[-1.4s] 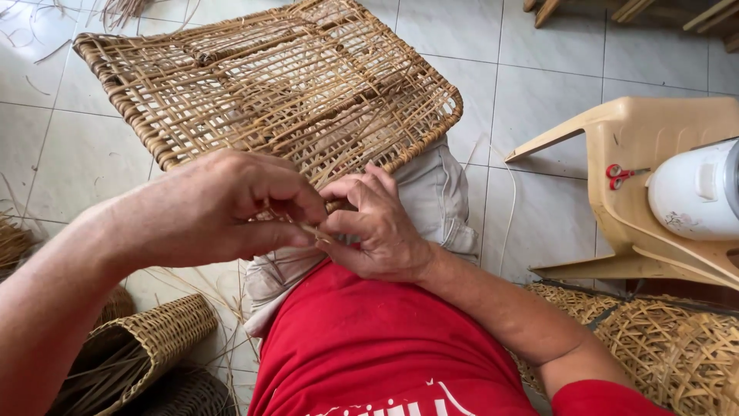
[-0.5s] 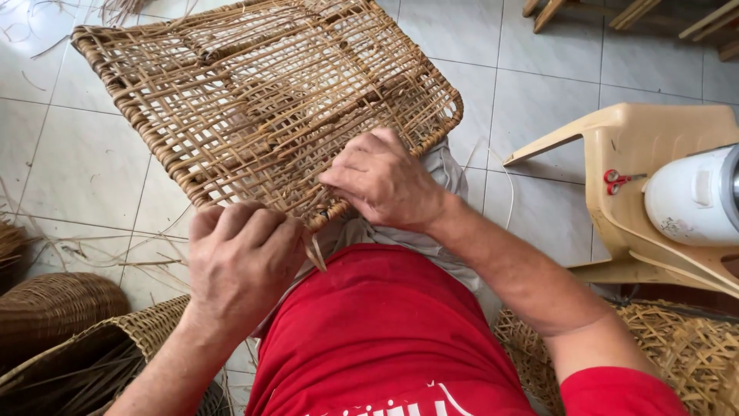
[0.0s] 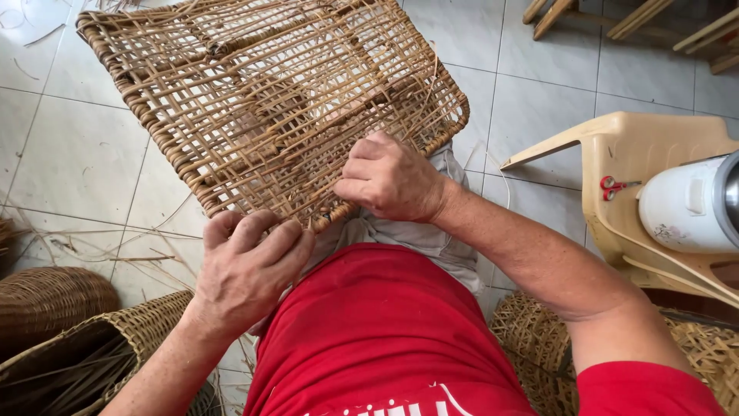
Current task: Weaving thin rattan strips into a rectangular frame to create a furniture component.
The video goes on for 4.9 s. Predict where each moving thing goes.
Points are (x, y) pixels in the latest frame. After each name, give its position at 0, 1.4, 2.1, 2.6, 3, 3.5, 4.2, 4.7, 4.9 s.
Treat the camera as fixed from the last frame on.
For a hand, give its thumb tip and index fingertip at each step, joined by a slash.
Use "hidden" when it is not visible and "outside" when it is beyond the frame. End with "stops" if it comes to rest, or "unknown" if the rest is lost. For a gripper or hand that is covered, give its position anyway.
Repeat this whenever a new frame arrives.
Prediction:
rectangular woven rattan frame: (279, 102) (264, 90) (288, 134) (286, 125) (290, 114) (320, 104) (264, 33) (298, 68) (309, 243)
thin rattan strip: (427, 98) (342, 61) (245, 125) (258, 159) (255, 89) (165, 69) outside outside outside
left hand: (302, 250)/(314, 228) (303, 259)/(311, 231) (285, 194)/(248, 152) (271, 182)/(260, 194) (274, 166)/(266, 173) (234, 137)/(233, 144) outside unknown
right hand: (339, 188)/(345, 189) (268, 140)/(307, 153) (219, 64)/(243, 68) (183, 85)/(166, 84) (333, 211)/(328, 205) (326, 188)/(323, 192) outside outside (465, 125)/(453, 135)

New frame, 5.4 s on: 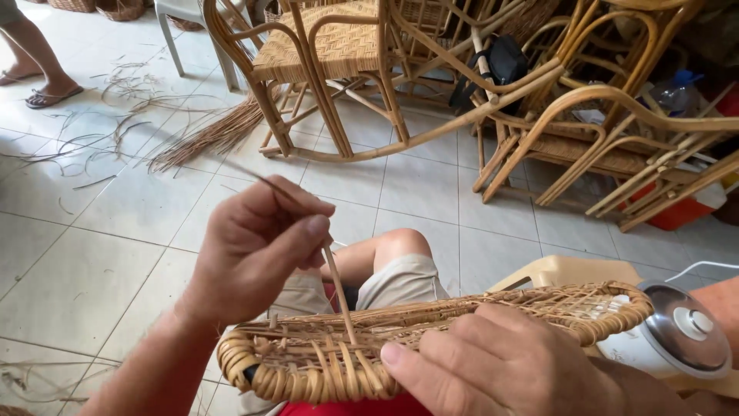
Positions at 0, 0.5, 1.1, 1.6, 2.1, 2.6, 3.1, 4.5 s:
rectangular woven rattan frame: (410, 329) (400, 316) (440, 365) (407, 321) (356, 275) (338, 269) (207, 162) (289, 218)
thin rattan strip: (294, 202) (301, 195) (290, 201) (335, 217) (318, 173) (307, 140) hidden (202, 309)
left hand: (321, 229)/(326, 216) (331, 233)/(333, 234) (347, 284)/(345, 278) (356, 279)/(349, 286) (316, 224)/(333, 217) (312, 213)/(321, 204) (180, 34)/(201, 54) (285, 261)/(286, 253)
right hand: (412, 371)/(395, 353) (404, 366)/(377, 321) outside (413, 400)/(380, 333) (385, 252)/(362, 223) (372, 253)/(342, 212) (287, 134)/(269, 110) (341, 310)/(348, 304)

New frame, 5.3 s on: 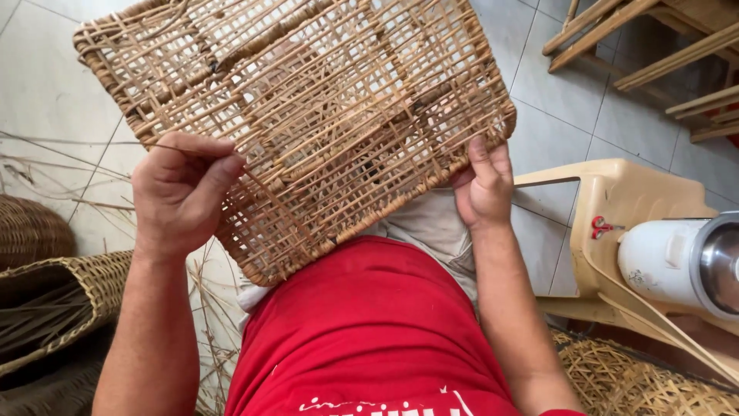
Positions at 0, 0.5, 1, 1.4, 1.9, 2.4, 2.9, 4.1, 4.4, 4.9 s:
rectangular woven rattan frame: (306, 116) (331, 113) (353, 118) (339, 121) (328, 113) (329, 117) (319, 107) (323, 112) (317, 112) (323, 110)
thin rattan strip: (191, 153) (155, 92) (174, 75) (207, 72) (229, 60) (301, 101) (287, 109) (245, 132) (242, 137) (239, 124)
left hand: (239, 166)/(227, 152) (241, 138)/(234, 119) (246, 124)/(237, 103) (257, 121)/(250, 94) (265, 107)/(259, 85) (306, 85)/(303, 73) (234, 170)/(129, 102) (258, 254)/(212, 199) (271, 260)/(194, 184) (277, 250)/(219, 189)
right hand: (477, 146)/(477, 127) (491, 164)/(503, 143) (502, 181)/(514, 159) (481, 182)/(480, 172) (496, 187)/(503, 164) (356, 184)/(339, 151) (282, 191)/(273, 192) (268, 170)/(267, 172) (263, 170)/(269, 177) (264, 166)/(266, 169)

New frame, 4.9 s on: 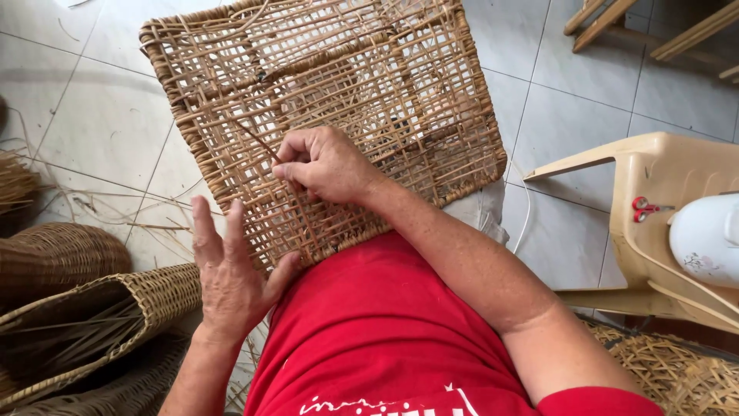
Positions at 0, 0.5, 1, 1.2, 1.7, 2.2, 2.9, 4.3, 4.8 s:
thin rattan strip: (254, 136) (212, 98) (238, 126) (51, 220) (314, 114) (362, 127) (393, 134) (434, 270) (453, 258)
left hand: (299, 253)/(241, 199) (298, 253)/(260, 206) (300, 250)/(262, 205) (302, 254)/(261, 201) (300, 260)/(292, 223) (300, 258)/(302, 229) (307, 252)/(306, 218) (292, 240)/(280, 203) (287, 208)/(278, 190)
right hand: (280, 174)/(282, 176) (281, 174)/(281, 175) (280, 172)/(280, 173) (278, 165)/(281, 166) (335, 6)/(317, 24) outside/(445, 12) (403, 37)/(395, 22) (384, 204)/(358, 216) (377, 184)/(352, 182)

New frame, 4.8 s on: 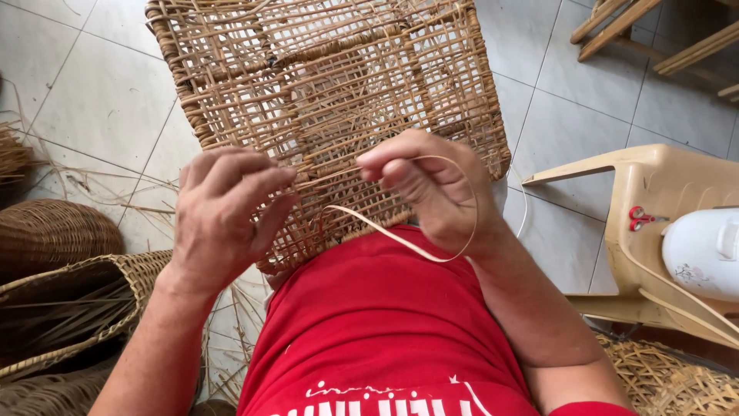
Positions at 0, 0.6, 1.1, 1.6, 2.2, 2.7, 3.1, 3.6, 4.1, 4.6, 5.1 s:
thin rattan strip: (462, 252) (534, 225) (541, 223) (493, 242) (481, 235) (499, 225) (527, 234) (521, 232) (479, 246) (482, 252) (423, 236)
left hand: (297, 194)/(289, 175) (301, 240)/(302, 212) (304, 243)/(303, 219) (303, 238)/(299, 226) (313, 230)/(309, 231) (310, 240)/(299, 228) (306, 245)/(300, 228) (306, 245)/(306, 222) (317, 235)/(308, 205) (310, 240)/(297, 219) (295, 228)/(290, 218)
right hand: (393, 171)/(368, 168) (550, 123)/(498, 79) (576, 170)/(477, 121) (469, 169)/(410, 187) (463, 158)/(404, 178) (480, 150)/(424, 184) (545, 149)/(472, 179) (526, 158)/(461, 178) (438, 166)/(407, 190) (446, 163)/(415, 166) (387, 196)/(372, 206)

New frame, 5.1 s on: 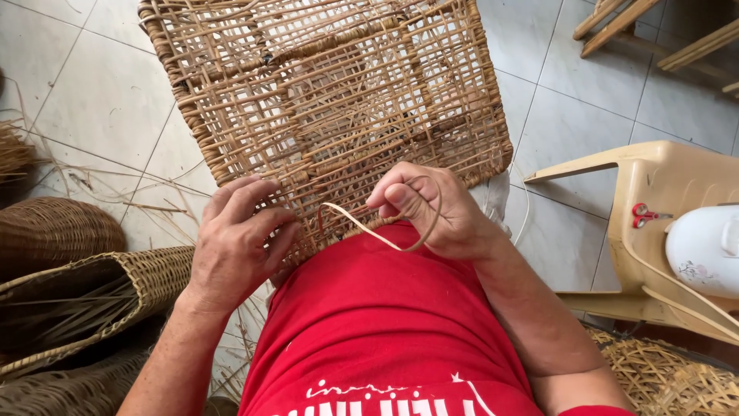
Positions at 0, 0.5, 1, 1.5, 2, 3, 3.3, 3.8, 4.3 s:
thin rattan strip: (425, 237) (423, 245) (437, 289) (425, 298) (409, 322) (383, 359) (377, 380) (376, 374) (401, 306)
left hand: (295, 227)/(290, 217) (297, 226)/(290, 209) (295, 232)/(304, 214) (299, 233)/(299, 211) (302, 213)/(304, 193) (302, 217)/(304, 197) (304, 218)/(305, 197) (305, 221)/(306, 199) (287, 183)/(284, 185)
right hand: (389, 195)/(374, 206) (382, 204)/(370, 210) (393, 225)/(376, 231) (381, 233)/(367, 237) (368, 257)/(353, 254) (357, 266)/(351, 267) (365, 277)/(352, 267) (363, 273)/(349, 265) (355, 229)/(347, 230)

